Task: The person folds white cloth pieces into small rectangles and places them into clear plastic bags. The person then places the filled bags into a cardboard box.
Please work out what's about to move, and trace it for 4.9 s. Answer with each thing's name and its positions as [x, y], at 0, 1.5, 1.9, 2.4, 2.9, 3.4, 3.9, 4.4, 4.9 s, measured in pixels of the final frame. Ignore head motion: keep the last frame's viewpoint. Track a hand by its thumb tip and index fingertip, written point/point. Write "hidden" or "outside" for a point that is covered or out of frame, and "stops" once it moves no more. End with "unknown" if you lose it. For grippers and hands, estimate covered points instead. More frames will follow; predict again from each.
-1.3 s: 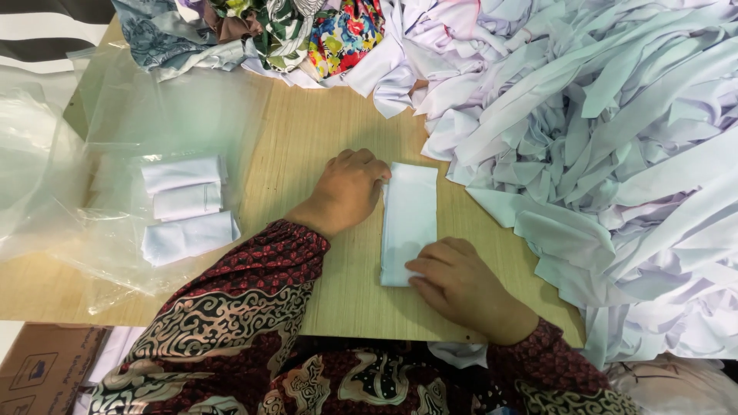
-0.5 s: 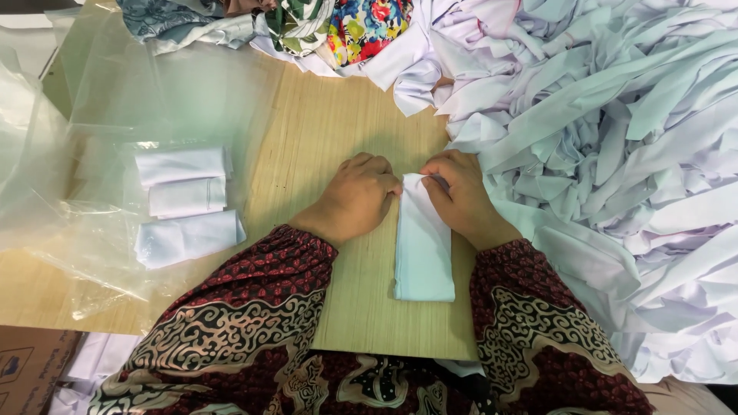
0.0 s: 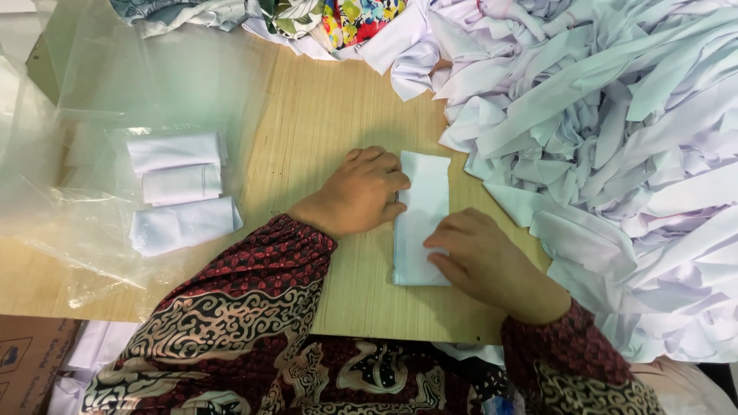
white cloth piece: [422, 219] [426, 293] [425, 288] [423, 288] [446, 323] [461, 284] [419, 297] [412, 294] [411, 294]
left hand: [399, 203]/[399, 189] [395, 336]/[406, 317] [403, 337]/[404, 329] [400, 361]/[400, 360] [434, 358]/[424, 301] [432, 211]/[437, 219] [389, 354]/[424, 328] [392, 346]/[400, 347] [392, 343]/[401, 336]
right hand: [434, 260]/[429, 248] [433, 330]/[431, 326] [430, 324]/[431, 314] [415, 325]/[419, 323] [471, 342]/[470, 330] [482, 348]/[488, 329] [440, 353]/[434, 321] [430, 372]/[428, 374] [426, 342]/[427, 337]

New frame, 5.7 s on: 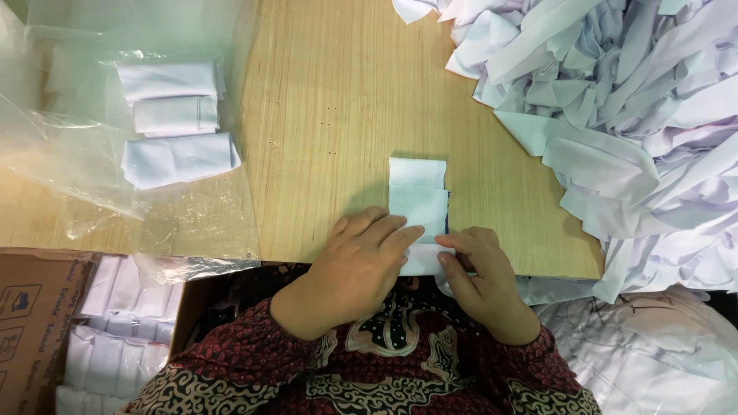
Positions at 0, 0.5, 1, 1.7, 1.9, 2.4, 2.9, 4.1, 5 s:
white cloth piece: [419, 216] [419, 218] [417, 223] [417, 216] [416, 214] [415, 211] [413, 245] [418, 236] [397, 257]
left hand: [407, 249]/[418, 230] [419, 274]/[413, 264] [418, 270]/[410, 269] [401, 238]/[408, 225] [407, 249]/[409, 241] [408, 243]/[408, 236] [406, 266]/[408, 257] [400, 220]/[396, 215] [360, 274]/[361, 261]
right hand: [443, 253]/[437, 236] [430, 256]/[432, 240] [428, 272]/[431, 266] [431, 241]/[439, 223] [429, 238]/[442, 225] [423, 256]/[425, 239] [433, 270]/[428, 258] [424, 231]/[424, 211] [414, 257]/[407, 254]

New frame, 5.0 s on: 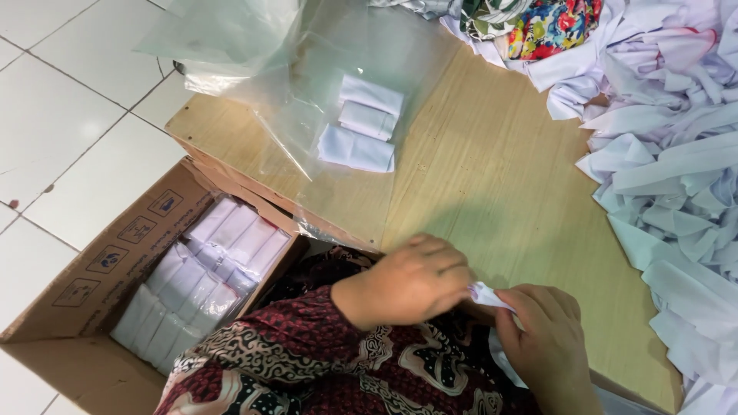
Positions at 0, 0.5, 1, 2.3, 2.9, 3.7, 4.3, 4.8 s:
white cloth piece: [489, 296] [495, 291] [528, 299] [537, 299] [494, 324] [496, 314] [502, 294] [490, 289]
clear plastic bag of folded white cloths: [356, 151] [377, 160] [454, 189] [492, 214] [499, 215] [499, 214] stops
left hand: [472, 290]/[472, 281] [419, 240]/[413, 202] [473, 254]/[485, 229] [456, 285]/[451, 290] [468, 283]/[466, 287] [469, 283]/[470, 287] [476, 291]/[472, 292] [471, 288]/[467, 290]
right hand: [505, 303]/[501, 297] [515, 303]/[511, 293] [547, 312]/[547, 307] [532, 310]/[537, 305] [501, 339]/[509, 337] [501, 327]/[506, 326] [497, 306]/[499, 303] [495, 308]/[483, 300]

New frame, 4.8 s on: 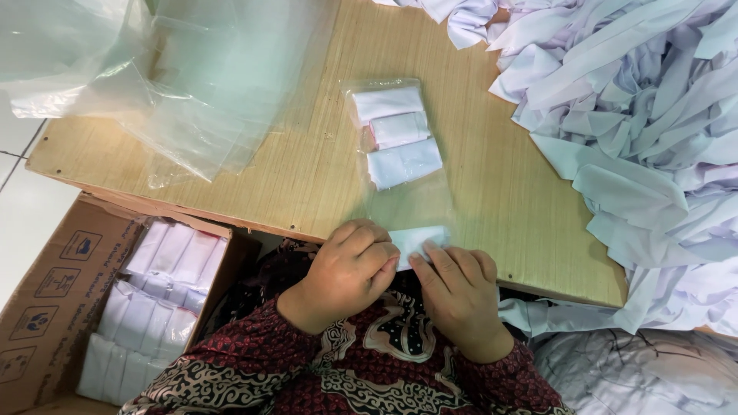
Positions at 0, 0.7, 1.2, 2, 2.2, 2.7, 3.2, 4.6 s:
white cloth piece: [417, 246] [406, 223] [401, 206] [392, 196] [394, 203] [399, 237] [397, 257] [400, 271]
clear plastic bag of folded white cloths: [404, 164] [400, 166] [396, 164] [393, 168] [395, 174] [400, 204] [402, 222] [404, 232]
left hand: [396, 251]/[392, 254] [391, 252]/[390, 256] [385, 251]/[386, 253] [383, 256]/[379, 256] [384, 263]/[380, 265] [363, 272]/[356, 271] [379, 291]/[387, 273] [374, 314]/[383, 295]
right hand: [425, 263]/[414, 258] [380, 293]/[403, 250] [373, 295]/[397, 245] [397, 287]/[413, 280] [413, 252]/[419, 246] [414, 286]/[416, 286] [413, 308]/[410, 306] [441, 300]/[438, 292]

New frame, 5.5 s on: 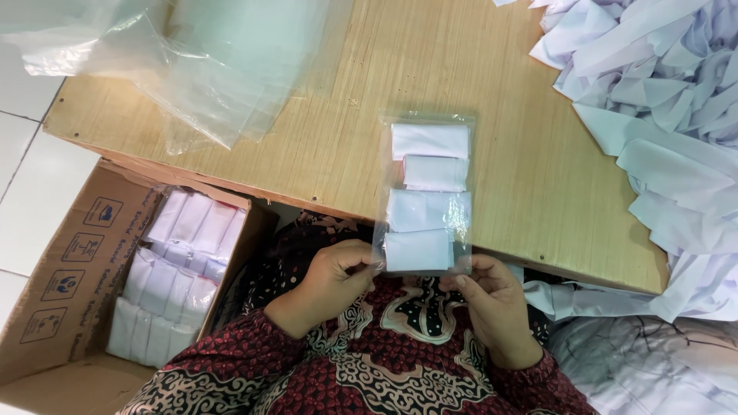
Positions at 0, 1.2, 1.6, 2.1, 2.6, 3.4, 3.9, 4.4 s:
white cloth piece: [417, 250] [429, 281] [427, 291] [422, 307] [419, 314] [229, 337] [171, 296] [182, 301]
clear plastic bag of folded white cloths: [429, 196] [443, 224] [444, 234] [445, 252] [444, 258] [213, 277] [131, 272] [152, 286]
left hand: [378, 268]/[388, 269] [397, 287]/[395, 237] [403, 287]/[403, 249] [409, 261]/[419, 249] [422, 263]/[432, 236] [178, 311]/[175, 274] [115, 286]/[112, 274] [112, 297]/[111, 304]
right hand: [458, 278]/[460, 265] [464, 293]/[483, 289] [472, 294]/[477, 264] [456, 296]/[459, 270] [454, 304]/[462, 280] [254, 288]/[251, 247] [153, 266]/[145, 236] [197, 264]/[187, 255]

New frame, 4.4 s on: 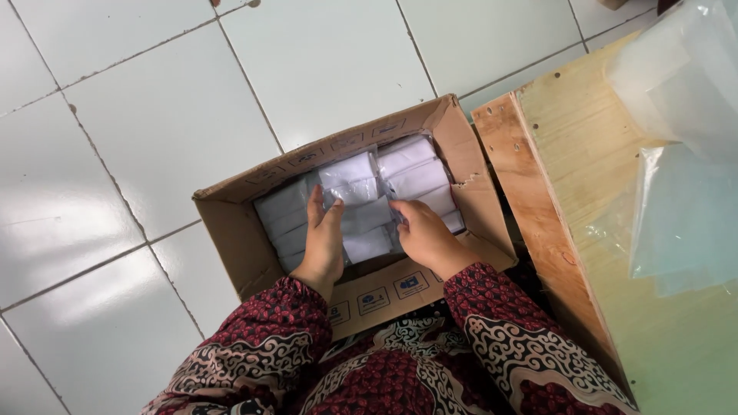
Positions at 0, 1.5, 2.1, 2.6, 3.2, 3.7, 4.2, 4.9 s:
left hand: [337, 201]/[314, 187] outside outside outside outside outside outside outside
right hand: [401, 224]/[393, 200] outside outside outside outside outside outside outside

